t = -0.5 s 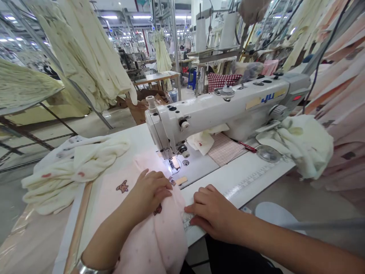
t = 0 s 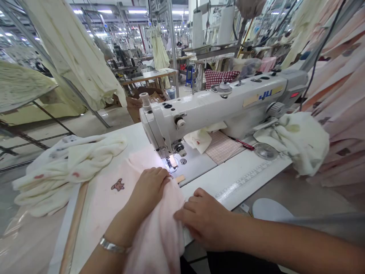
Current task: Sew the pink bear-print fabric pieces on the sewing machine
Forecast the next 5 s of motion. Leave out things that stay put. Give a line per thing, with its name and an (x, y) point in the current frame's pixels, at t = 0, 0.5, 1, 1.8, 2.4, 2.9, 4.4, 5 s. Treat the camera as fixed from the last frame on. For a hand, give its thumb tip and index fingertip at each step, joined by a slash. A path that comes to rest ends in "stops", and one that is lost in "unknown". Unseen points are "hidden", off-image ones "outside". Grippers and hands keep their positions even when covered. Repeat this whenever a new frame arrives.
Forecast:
pink bear-print garment panel: (140, 221) (138, 221) (145, 222) (133, 196) (133, 189) (133, 187) (107, 206) (118, 202)
left hand: (167, 178)/(169, 181) (168, 181)/(169, 184) (169, 177)/(169, 183) (170, 182)/(172, 170) (170, 180)/(173, 168) (167, 172)/(170, 171) (144, 201)/(151, 197) (166, 191)/(170, 189)
right hand: (188, 224)/(178, 219) (182, 218)/(177, 225) (192, 224)/(188, 226) (181, 198)/(178, 201) (183, 198)/(179, 196) (180, 189)/(176, 187) (175, 202)/(170, 199) (175, 190)/(178, 184)

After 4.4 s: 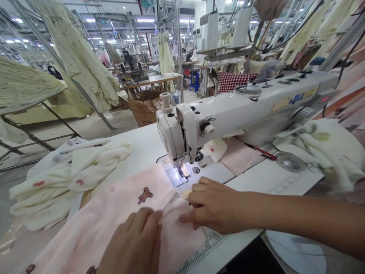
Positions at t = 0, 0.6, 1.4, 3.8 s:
pink bear-print garment panel: (114, 225) (127, 220) (129, 216) (169, 217)
left hand: (156, 218)/(163, 213) (181, 207)/(186, 204) (177, 200)/(183, 198) unknown
right hand: (194, 222)/(186, 218) (191, 205)/(193, 198) (190, 213)/(187, 198) (191, 183)/(195, 180)

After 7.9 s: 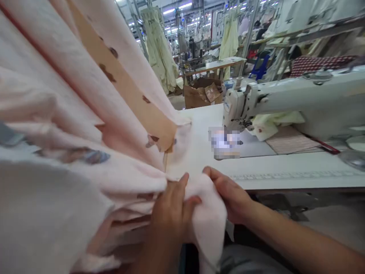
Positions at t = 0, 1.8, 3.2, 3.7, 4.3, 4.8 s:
pink bear-print garment panel: (202, 213) (217, 152) (187, 173) (187, 173) (187, 173) (232, 140)
rounded pink pocket piece: hidden hidden hidden (182, 70) (332, 159) (313, 145)
rounded pink pocket piece: hidden hidden hidden (182, 66) (329, 161) (310, 146)
left hand: (194, 200)/(192, 183) (197, 133)/(195, 132) unknown
right hand: (203, 199)/(187, 191) (295, 191)/(271, 173) outside/(12, 120) outside (354, 158)/(325, 132) (346, 163)/(330, 157)

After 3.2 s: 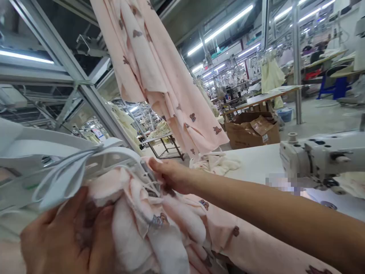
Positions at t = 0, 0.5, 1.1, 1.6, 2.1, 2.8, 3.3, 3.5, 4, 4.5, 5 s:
pink bear-print garment panel: (245, 244) (245, 244) (245, 244) (305, 204) (253, 211) (244, 204) (232, 200) (235, 197) (242, 196) (240, 199) (254, 196)
rounded pink pocket piece: hidden (229, 144) outside outside outside (349, 237) (308, 245) (309, 240) (304, 235) (310, 246) (323, 244)
rounded pink pocket piece: hidden (230, 144) outside outside outside stops
right hand: (145, 160)/(147, 180) (278, 91)/(256, 98) unknown

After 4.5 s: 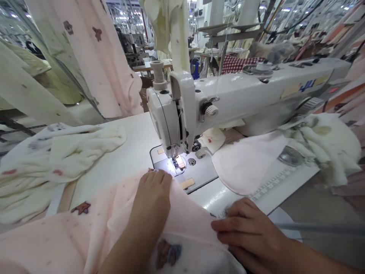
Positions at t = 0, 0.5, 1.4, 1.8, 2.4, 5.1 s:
pink bear-print garment panel: (77, 240) (105, 216) (136, 184) (137, 186) (94, 177) hidden
rounded pink pocket piece: (180, 232) (189, 218) (193, 205) (194, 206) (157, 194) (185, 270)
left hand: (167, 184)/(172, 183) (184, 185)/(180, 169) (197, 211)/(191, 188) unknown
right hand: (231, 238)/(220, 237) (236, 224)/(225, 222) (242, 216)/(233, 215) (241, 221)/(234, 217) (185, 182)/(182, 180) (251, 215)/(246, 205)

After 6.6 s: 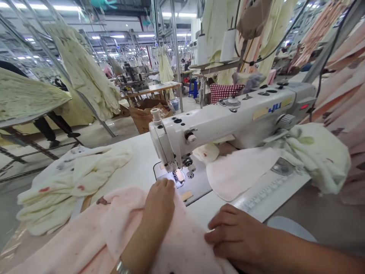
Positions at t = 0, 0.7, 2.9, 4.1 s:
pink bear-print garment panel: (94, 240) (118, 223) (125, 214) (110, 243)
rounded pink pocket piece: (174, 244) (178, 235) (163, 202) (162, 216)
left hand: (171, 188)/(175, 191) (182, 195)/(182, 185) (196, 232)/(197, 214) unknown
right hand: (226, 253)/(218, 258) (219, 235)/(217, 236) (219, 236)/(213, 231) (215, 257)/(204, 254)

